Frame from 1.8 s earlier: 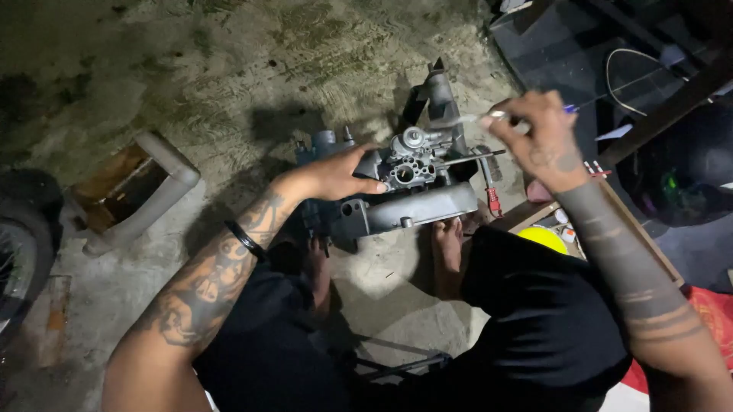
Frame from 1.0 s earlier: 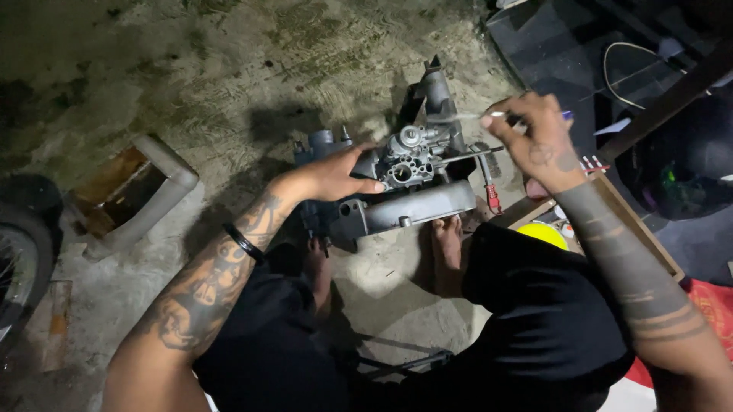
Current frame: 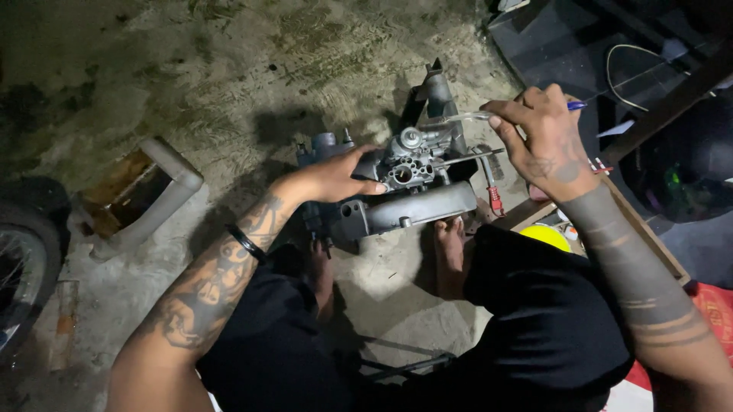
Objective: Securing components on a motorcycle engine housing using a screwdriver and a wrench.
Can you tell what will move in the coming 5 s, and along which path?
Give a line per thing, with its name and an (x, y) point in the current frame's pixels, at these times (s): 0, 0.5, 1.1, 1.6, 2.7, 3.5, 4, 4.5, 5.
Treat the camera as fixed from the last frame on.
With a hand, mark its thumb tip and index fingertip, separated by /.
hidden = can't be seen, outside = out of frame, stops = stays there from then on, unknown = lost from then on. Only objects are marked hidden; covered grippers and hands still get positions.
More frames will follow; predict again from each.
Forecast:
toothbrush with clear and blue handle: (497, 113) (499, 112) (500, 113) (498, 112) (489, 117) (479, 126) (475, 126) (469, 160) (440, 168)
right hand: (493, 122)/(485, 112) (496, 121)/(487, 112) (494, 118)/(488, 106) (492, 117)/(487, 106) (488, 125)/(480, 116) (478, 134)/(471, 125) (484, 140)/(476, 123) (472, 178)/(483, 160) (453, 197)/(448, 176)

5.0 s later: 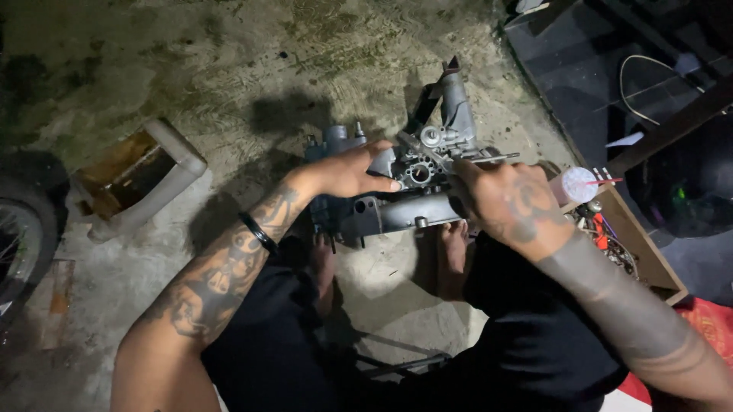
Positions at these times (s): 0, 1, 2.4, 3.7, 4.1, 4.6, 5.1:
toothbrush with clear and blue handle: (456, 168) (481, 173) (455, 151) (479, 147) (505, 131) (508, 149) (497, 161)
right hand: (468, 199)/(463, 177) (483, 184)/(482, 174) (459, 156)/(449, 149) (482, 161)/(477, 144) (513, 136)/(503, 131) (507, 150)/(500, 145) (495, 167)/(487, 157)

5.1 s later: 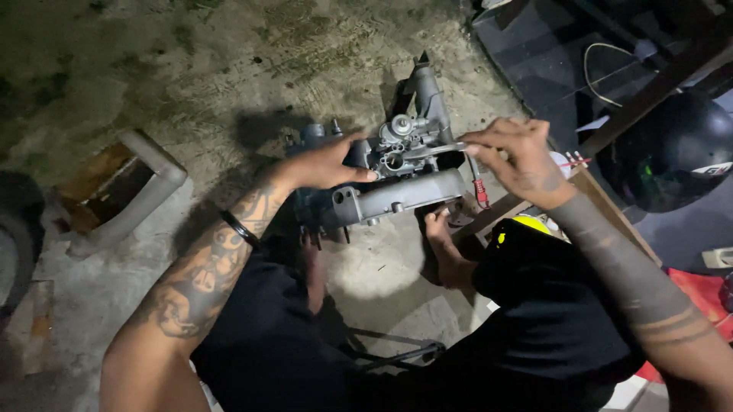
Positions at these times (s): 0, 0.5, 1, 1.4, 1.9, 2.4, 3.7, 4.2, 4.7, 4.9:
toothbrush with clear and blue handle: (467, 145) (502, 144) (488, 155) (489, 157) (465, 146) (481, 133) (501, 118) (483, 107) (478, 111) (473, 110)
right hand: (466, 151)/(457, 142) (511, 148)/(502, 145) (490, 157)/(483, 153) (493, 162)/(486, 155) (461, 151)/(454, 145) (481, 134)/(478, 135) (496, 128)/(495, 122) (482, 111)/(487, 111) (478, 112)/(476, 119) (476, 110)/(474, 119)

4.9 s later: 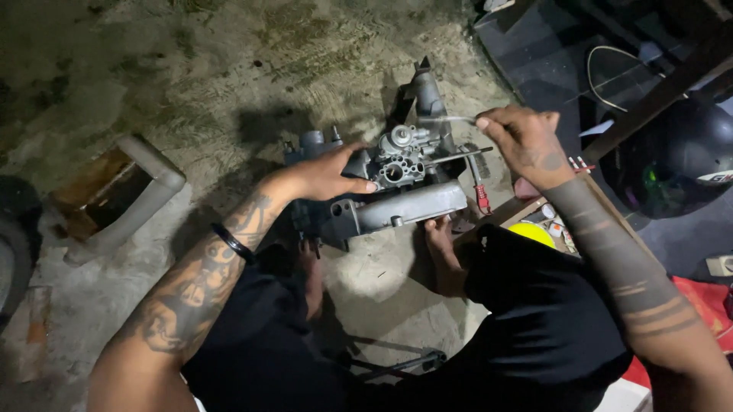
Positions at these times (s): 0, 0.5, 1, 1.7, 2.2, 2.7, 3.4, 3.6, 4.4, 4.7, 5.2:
toothbrush with clear and blue handle: (476, 119) (465, 127) (475, 135) (471, 141) (479, 133) (471, 130) (464, 155) (466, 153) (495, 85) (444, 93) (429, 87)
left hand: (383, 185)/(364, 143) (383, 186)/(366, 143) (380, 186)/(365, 147) (380, 186)/(366, 148) (381, 185)/(367, 145) (377, 184)/(353, 144) (376, 187)/(370, 144) (376, 188)/(368, 147) (383, 179)/(368, 135) (368, 153)/(370, 120) (383, 157)/(385, 135)
right hand: (480, 120)/(478, 128) (461, 124)/(472, 143) (479, 139)/(488, 151) (468, 141)/(484, 162) (482, 130)/(485, 151) (491, 144)/(472, 124) (473, 172)/(460, 147) (487, 172)/(467, 155) (472, 118)/(476, 103) (428, 123)/(431, 130) (422, 134)/(423, 126)

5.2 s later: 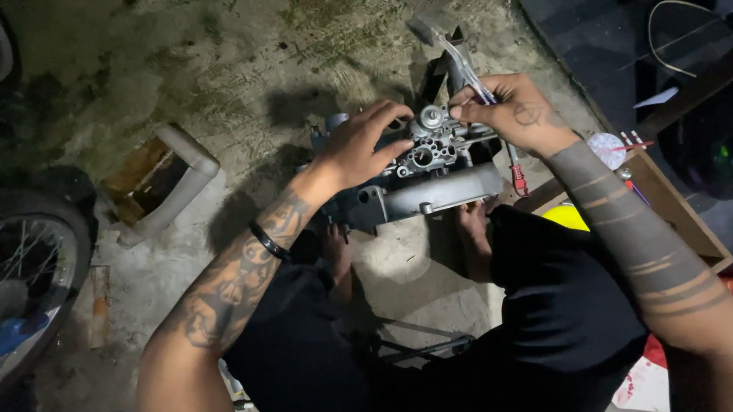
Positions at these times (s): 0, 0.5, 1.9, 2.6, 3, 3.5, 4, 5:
toothbrush with clear and blue handle: (460, 63) (459, 62) (458, 69) (535, 43) (523, 56) (505, 85) (492, 94) (492, 91)
left hand: (410, 142)/(412, 117) (411, 143)/(414, 111) (426, 128)/(424, 103) (441, 133)/(437, 108) (439, 130)/(431, 114) (440, 130)/(429, 114) (436, 130)/(427, 109) (433, 130)/(428, 108)
right hand: (452, 115)/(453, 106) (451, 119)/(452, 105) (446, 119)/(450, 104) (541, 67)/(520, 87) (528, 75)/(513, 85) (511, 94)/(500, 104) (495, 89)/(505, 112) (495, 91)/(494, 89)

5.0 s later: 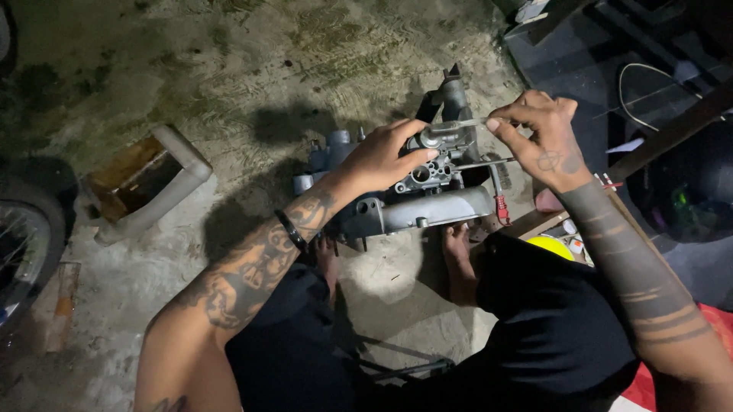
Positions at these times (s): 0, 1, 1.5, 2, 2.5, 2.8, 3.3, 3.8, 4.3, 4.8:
toothbrush with clear and blue handle: (488, 121) (496, 120) (493, 121) (508, 128) (507, 124) (496, 120) (493, 138) (509, 119) (598, 146) (726, 183)
right hand: (491, 122)/(489, 120) (496, 127)/(501, 119) (493, 124)/(492, 118) (511, 133)/(512, 128) (511, 126)/(510, 126) (499, 121)/(498, 126) (498, 133)/(504, 145) (508, 112)/(516, 138) (598, 151)/(606, 145) (730, 199)/outside

